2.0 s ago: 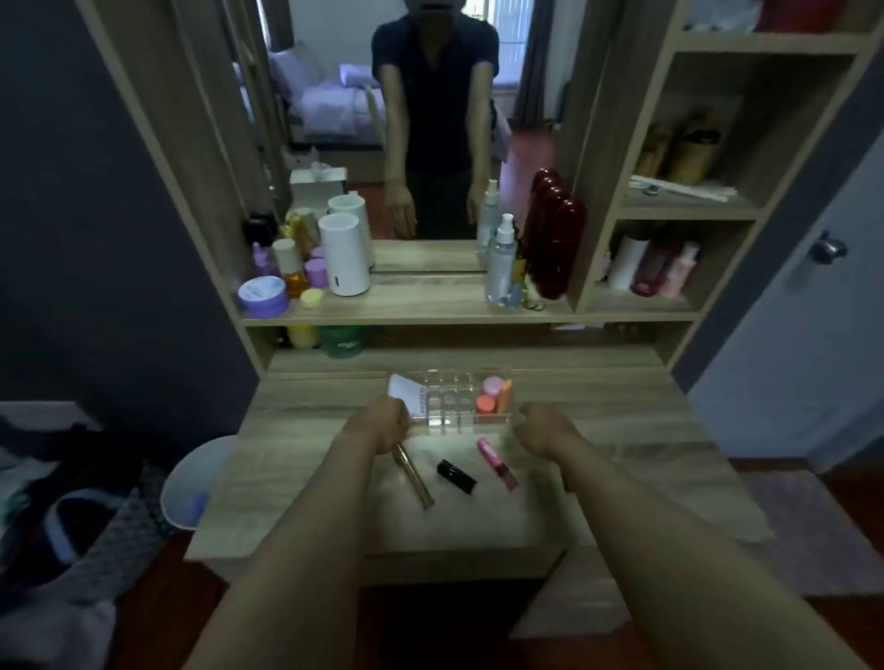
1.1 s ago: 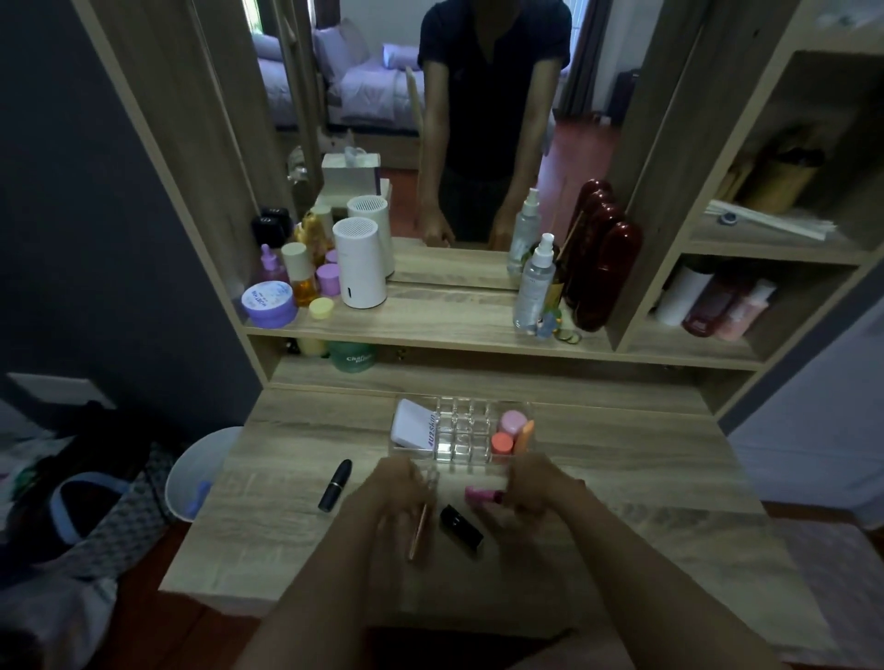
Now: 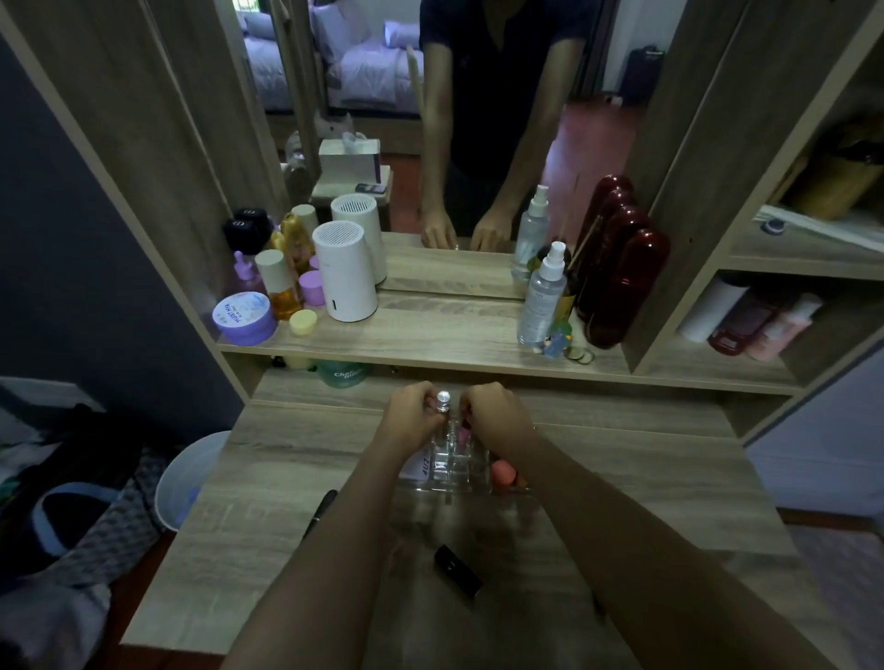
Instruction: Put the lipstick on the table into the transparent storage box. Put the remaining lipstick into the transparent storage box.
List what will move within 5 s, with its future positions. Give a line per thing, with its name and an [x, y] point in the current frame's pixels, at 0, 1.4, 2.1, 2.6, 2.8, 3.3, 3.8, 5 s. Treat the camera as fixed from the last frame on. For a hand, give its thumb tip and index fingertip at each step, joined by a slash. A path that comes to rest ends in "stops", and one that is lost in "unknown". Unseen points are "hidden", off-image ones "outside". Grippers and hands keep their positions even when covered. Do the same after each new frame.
slim reddish-brown lipstick tube: [598, 605] [611, 578] [576, 425] [491, 435] [484, 426] [475, 421] hidden hidden
black bullet-shaped lipstick: [320, 512] [320, 512] [320, 512] [324, 510] [326, 509] [341, 512] [365, 500] [429, 428]
black rectangular lipstick: [457, 571] [457, 571] [457, 571] [457, 571] [457, 571] [457, 571] [457, 571] [469, 447]
left hand: [438, 418]/[441, 407] [399, 435]/[372, 401] [341, 450]/[318, 433] [330, 504]/[315, 489] [324, 520]/[317, 508] [345, 522]/[336, 512] [368, 506]/[358, 498] [430, 440]/[425, 421]
right hand: [470, 421]/[466, 414] [593, 564]/[594, 527] [573, 429]/[572, 395] [500, 425]/[494, 418] [497, 423]/[487, 425] [489, 422]/[474, 408] [483, 427]/[484, 425] [480, 439]/[475, 427]

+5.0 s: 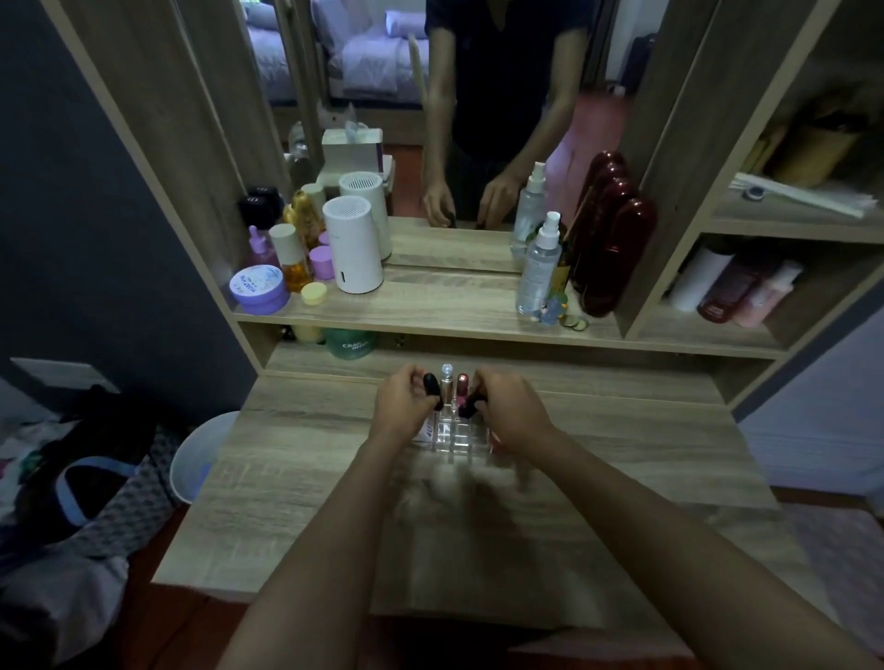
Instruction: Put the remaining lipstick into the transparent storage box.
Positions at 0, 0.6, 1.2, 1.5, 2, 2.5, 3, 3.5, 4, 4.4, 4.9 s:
black bullet-shaped lipstick: [432, 391] [441, 394] [443, 404] [445, 398] hidden hidden hidden [444, 408] stops
left hand: [434, 401]/[429, 383] [439, 408]/[440, 393] [438, 420]/[440, 411] [451, 408]/[438, 393] [462, 390]/[462, 368] [466, 384]/[469, 374] [467, 389]/[469, 377] [460, 390]/[456, 360] [426, 390]/[420, 388] [451, 410]/[442, 400] [450, 409]/[444, 399]
right hand: [480, 398]/[476, 388] [469, 398]/[458, 381] [470, 405]/[458, 397] [469, 388]/[466, 392] [488, 384]/[483, 371] [492, 378]/[487, 380] [490, 377]/[485, 378] [488, 379]/[486, 367] [470, 385]/[473, 391] [475, 411]/[470, 411] [472, 408]/[469, 407]

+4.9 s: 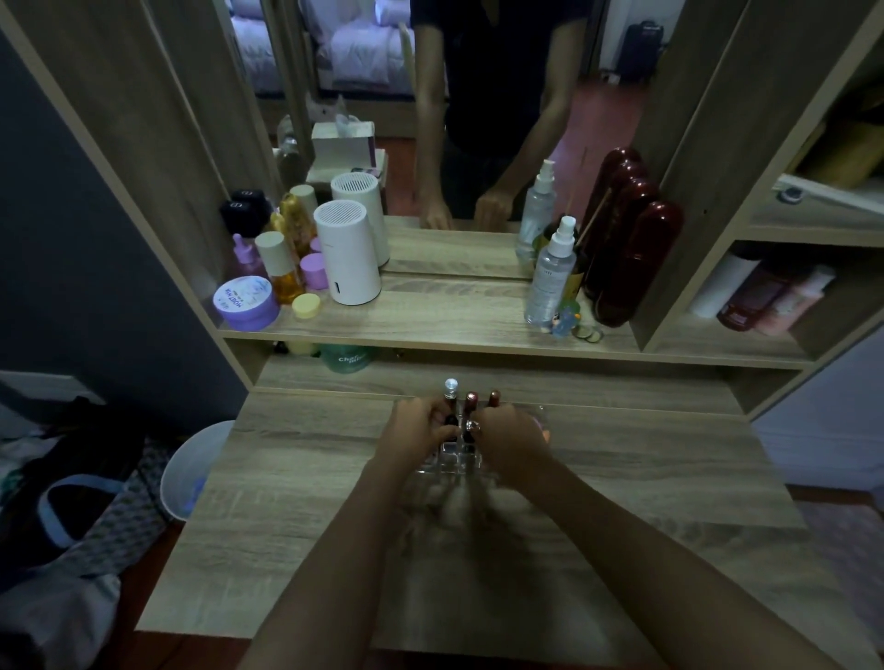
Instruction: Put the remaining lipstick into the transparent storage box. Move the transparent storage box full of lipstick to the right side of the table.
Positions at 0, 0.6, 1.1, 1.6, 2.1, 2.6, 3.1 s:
gold lipstick tube with silver tip: [450, 394] [450, 394] [450, 394] [462, 395] [546, 398] [645, 413] [681, 421]
pink lipstick tube: [471, 403] [471, 403] [471, 403] [484, 405] [567, 408] [667, 423] [702, 430]
slim reddish-brown lipstick tube: [493, 401] [493, 401] [493, 401] [506, 407] [591, 411] [694, 425] [731, 433]
black bullet-shaped lipstick: [450, 424] [451, 426] [451, 426] [464, 425] [545, 428] [643, 444] [679, 451]
black rectangular lipstick: [471, 431] [472, 433] [472, 433] [485, 433] [569, 436] [671, 451] [707, 458]
transparent storage box with compartments: [467, 442] [467, 442] [469, 442] [483, 441] [564, 443] [664, 458] [698, 466]
left hand: [457, 428]/[449, 417] [383, 419]/[388, 419] [382, 445]/[389, 440] [401, 461]/[404, 449] [478, 453]/[483, 447] [586, 473]/[588, 466] [614, 468]/[618, 473]
right hand: [480, 428]/[477, 425] [573, 439]/[575, 439] [552, 456]/[556, 486] [567, 450]/[565, 469] [661, 465]/[650, 474] [767, 475]/[767, 484] [802, 488]/[803, 494]

